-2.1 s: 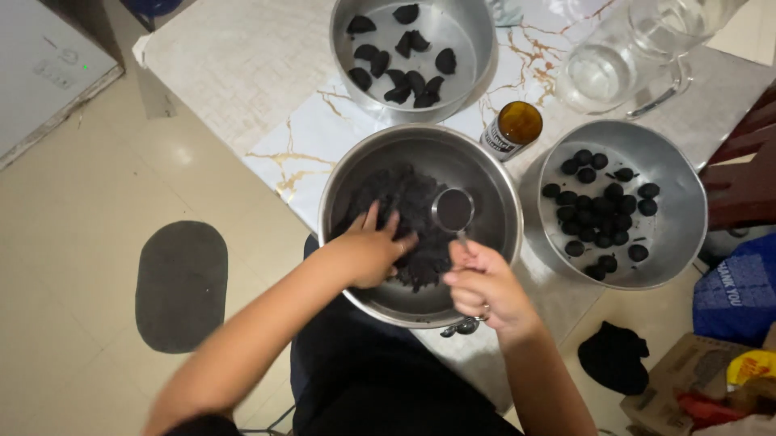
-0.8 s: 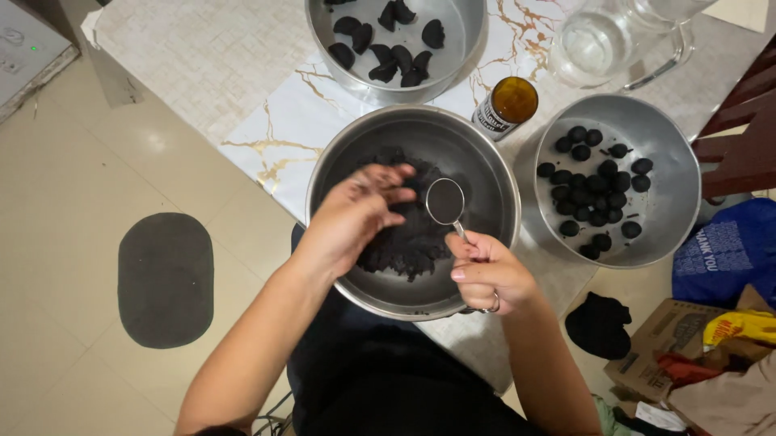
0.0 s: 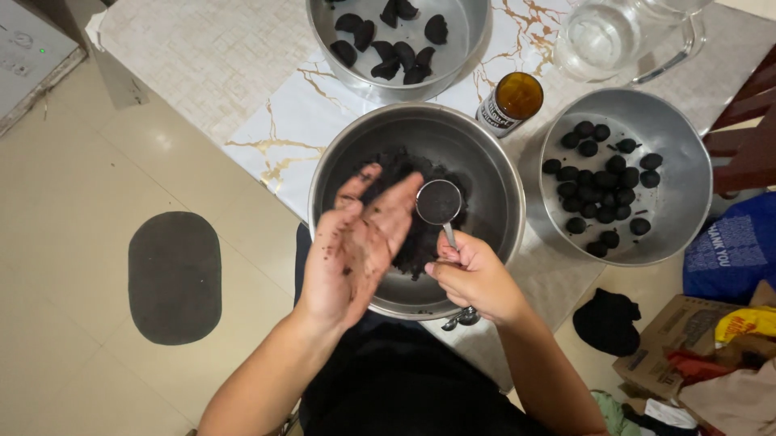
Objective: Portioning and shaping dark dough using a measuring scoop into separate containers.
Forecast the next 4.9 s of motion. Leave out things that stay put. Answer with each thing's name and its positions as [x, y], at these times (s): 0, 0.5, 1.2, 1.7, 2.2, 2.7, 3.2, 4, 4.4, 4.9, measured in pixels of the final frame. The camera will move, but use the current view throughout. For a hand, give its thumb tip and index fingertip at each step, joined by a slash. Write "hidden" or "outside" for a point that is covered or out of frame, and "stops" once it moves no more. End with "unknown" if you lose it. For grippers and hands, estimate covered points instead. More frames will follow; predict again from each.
metal measuring spoon set: [447, 228] [417, 251] [436, 239] [470, 221] [459, 222] [453, 228] [452, 223] [443, 225] [447, 225] [462, 227]
scoop-shaped dark dough piece: [439, 201] [398, 231] [421, 216] [461, 194] [449, 194] [441, 201] [440, 188] [407, 172] [394, 54] [393, 82]
left hand: [352, 204]/[379, 170] [394, 158]/[419, 176] [338, 158]/[363, 156] [402, 268]/[417, 200] [449, 249]/[476, 218] [458, 215]/[483, 215] [454, 196]/[461, 206] [399, 182]/[422, 155] [382, 51]/[384, 54] [350, 171]/[356, 145]
right hand: [430, 270]/[455, 258] [415, 296]/[436, 281] [432, 286]/[454, 270] [460, 265]/[483, 254] [451, 254]/[464, 253] [451, 276]/[462, 259] [449, 282]/[460, 253] [438, 268]/[456, 255] [444, 270]/[462, 258] [472, 243]/[465, 238]

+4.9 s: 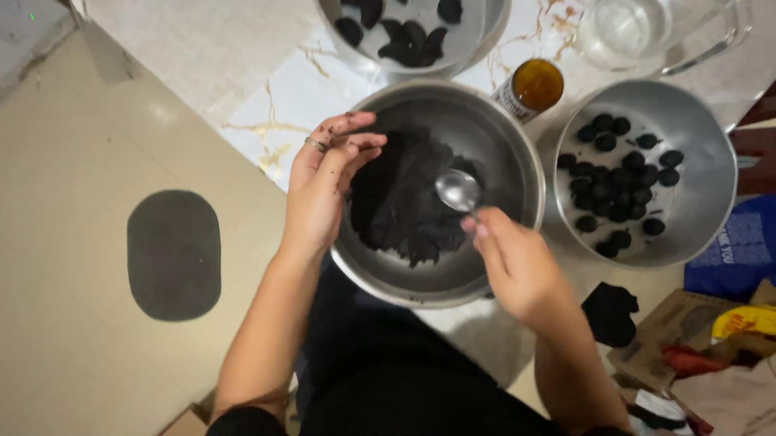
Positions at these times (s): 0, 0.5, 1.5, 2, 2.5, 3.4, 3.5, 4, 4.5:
metal measuring spoon set: [470, 211] [438, 247] [440, 227] [442, 217] [465, 202] [443, 224] [446, 224] [439, 227] [435, 223]
scoop-shaped dark dough piece: hidden hidden hidden [429, 195] [454, 175] hidden hidden hidden hidden
left hand: [351, 147]/[359, 117] [290, 154]/[289, 125] [445, 210]/[442, 217] [429, 125]/[476, 105] [386, 194]/[432, 166] [473, 149]/[464, 114] [473, 164]/[455, 155] [462, 171]/[433, 197] [451, 156]/[428, 186]
right hand: [480, 229]/[472, 223] [461, 258]/[444, 240] [443, 246]/[432, 237] [454, 225]/[447, 225] [473, 212]/[467, 209] [448, 229]/[450, 229] [450, 229]/[452, 231] [441, 230]/[444, 236] [443, 228]/[445, 232]

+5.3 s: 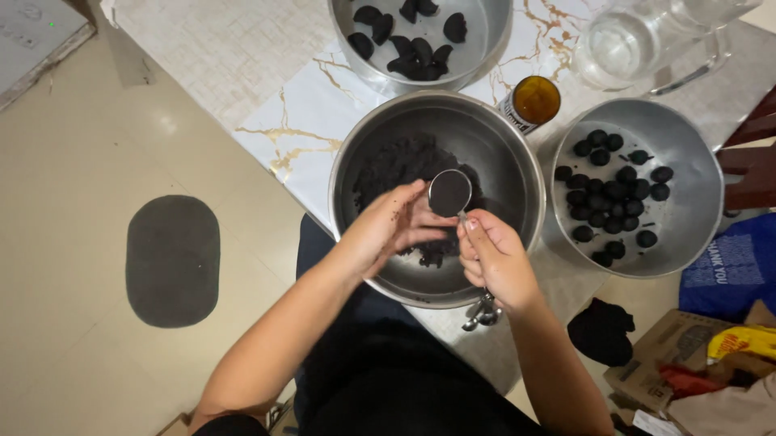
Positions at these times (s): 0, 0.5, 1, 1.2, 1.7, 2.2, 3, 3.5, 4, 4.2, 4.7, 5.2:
metal measuring spoon set: [462, 217] [463, 218] [464, 220] [462, 241] [451, 250] [479, 224] [486, 212] [480, 201] [499, 202] [495, 200] [458, 218] [453, 242]
scoop-shaped dark dough piece: [450, 193] [451, 194] [453, 194] [454, 195] [459, 198] [463, 201] [471, 187] [468, 175] [488, 175] [484, 172] [458, 190] [434, 206]
left hand: [417, 183]/[447, 193] [415, 194]/[456, 225] [425, 198]/[403, 145] [483, 191]/[465, 139] [480, 218]/[444, 192] [414, 133]/[433, 165] [421, 255]/[424, 208] [404, 93]/[416, 102] [441, 236]/[441, 190] [419, 273]/[423, 222] [476, 140]/[483, 157] [511, 184]/[505, 144]
right hand: [470, 221]/[464, 235] [468, 224]/[461, 236] [469, 224]/[462, 238] [448, 247]/[441, 248] [445, 248]/[444, 258] [487, 237]/[486, 258] [493, 225]/[495, 242] [488, 217]/[485, 227] [504, 216]/[503, 232] [501, 214]/[498, 227] [456, 226]/[456, 229] [449, 249]/[450, 247]

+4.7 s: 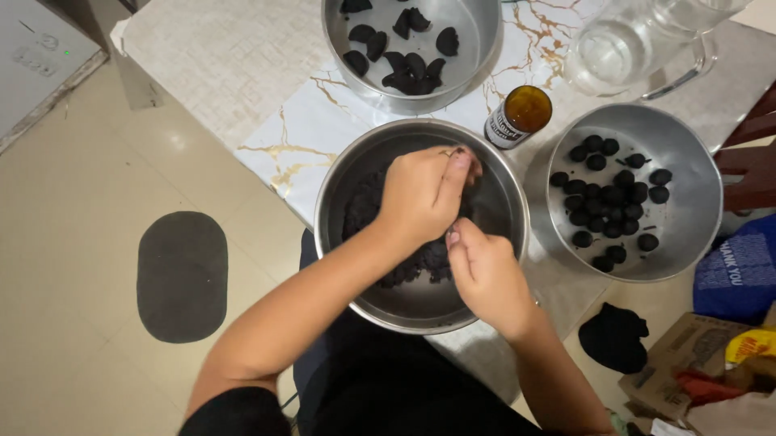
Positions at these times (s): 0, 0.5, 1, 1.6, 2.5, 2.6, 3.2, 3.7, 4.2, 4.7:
metal measuring spoon set: [453, 230] [450, 254] [429, 254] [445, 246] [453, 230] [454, 231] [467, 250] [465, 254] [459, 247] [475, 256]
scoop-shaped dark dough piece: [455, 201] [431, 219] [409, 235] [422, 222] [442, 201] [443, 201] [455, 224] [452, 232] [443, 223] [465, 231]
left hand: [465, 155]/[474, 170] [499, 198]/[492, 158] [427, 97]/[447, 100] [483, 183]/[469, 158] [455, 231]/[463, 219] [454, 231]/[461, 224] [462, 259]/[470, 208] [443, 236]/[472, 226] [429, 199]/[465, 220] [406, 191]/[423, 192]
right hand: [452, 238]/[453, 242] [447, 261]/[448, 259] [434, 276]/[438, 277] [441, 253]/[447, 263] [457, 239]/[458, 256] [458, 241]/[461, 258] [480, 253]/[498, 276] [476, 260]/[494, 280] [468, 256]/[484, 275] [489, 263]/[500, 284]

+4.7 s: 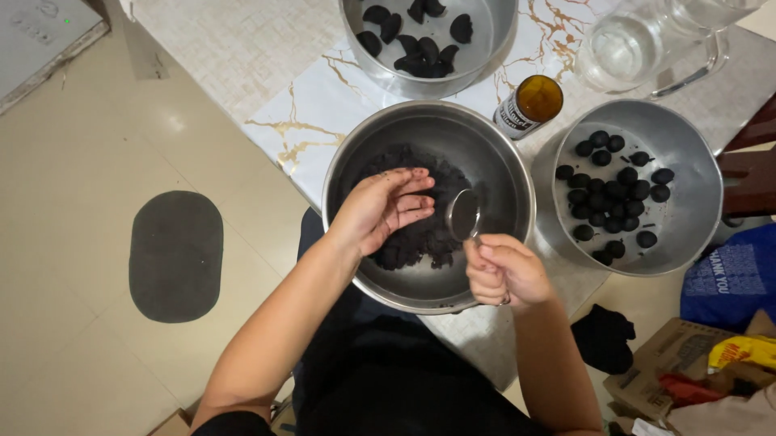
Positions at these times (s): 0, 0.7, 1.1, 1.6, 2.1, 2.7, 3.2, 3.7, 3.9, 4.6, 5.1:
metal measuring spoon set: [472, 240] [477, 232] [477, 231] [474, 227] [470, 221] [475, 213] [462, 213] [456, 229] stops
scoop-shaped dark dough piece: [463, 214] [466, 207] [469, 206] [467, 201] [461, 195] [466, 186] [454, 186] [443, 201] [445, 202] [435, 198] [405, 162]
left hand: [406, 173]/[423, 175] [416, 173]/[394, 211] [412, 171]/[431, 187] [419, 257]/[430, 190] [436, 182]/[440, 173] [434, 251]/[435, 203] [426, 247]/[439, 182] [458, 215]/[469, 217] [459, 216]/[467, 220] [451, 206]/[456, 217] [404, 167]/[405, 172]
right hand: [485, 246]/[495, 268] [487, 239]/[497, 263] [487, 241]/[497, 263] [481, 240]/[485, 260] [476, 234]/[486, 255] [480, 226]/[490, 249] [465, 227]/[467, 244] [457, 240]/[465, 260] stops

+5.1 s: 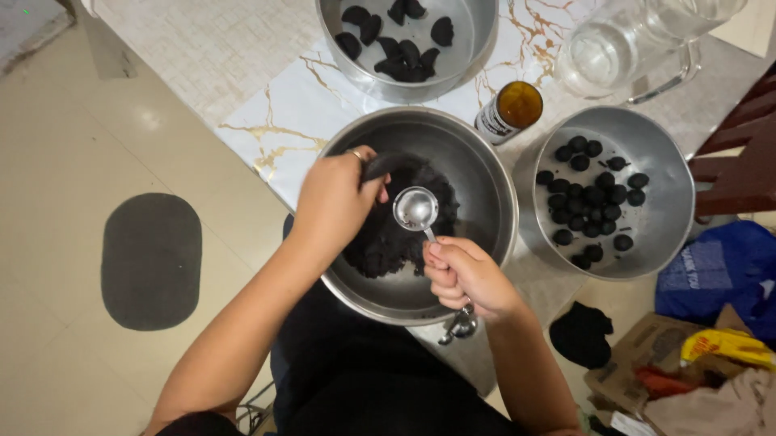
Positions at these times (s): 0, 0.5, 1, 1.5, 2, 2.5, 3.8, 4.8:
metal measuring spoon set: [429, 234] [431, 233] [436, 230] [440, 231] [439, 233] [439, 234] [443, 237] [447, 237]
scoop-shaped dark dough piece: [381, 166] [377, 189] [423, 200] [422, 196] [401, 183] [377, 184] [373, 175] [383, 191]
left hand: [379, 172]/[381, 177] [384, 206]/[398, 184] [433, 214]/[421, 201] [413, 208]/[407, 194] [408, 183]/[381, 112] [392, 191]/[391, 153] [384, 176]/[387, 156] [386, 215]/[407, 141]
right hand: [433, 248]/[447, 267] [438, 245]/[447, 265] [439, 245]/[450, 264] [444, 244]/[457, 263] [444, 249]/[460, 266] [445, 250]/[461, 267] [449, 254]/[465, 269] [452, 254]/[468, 269]

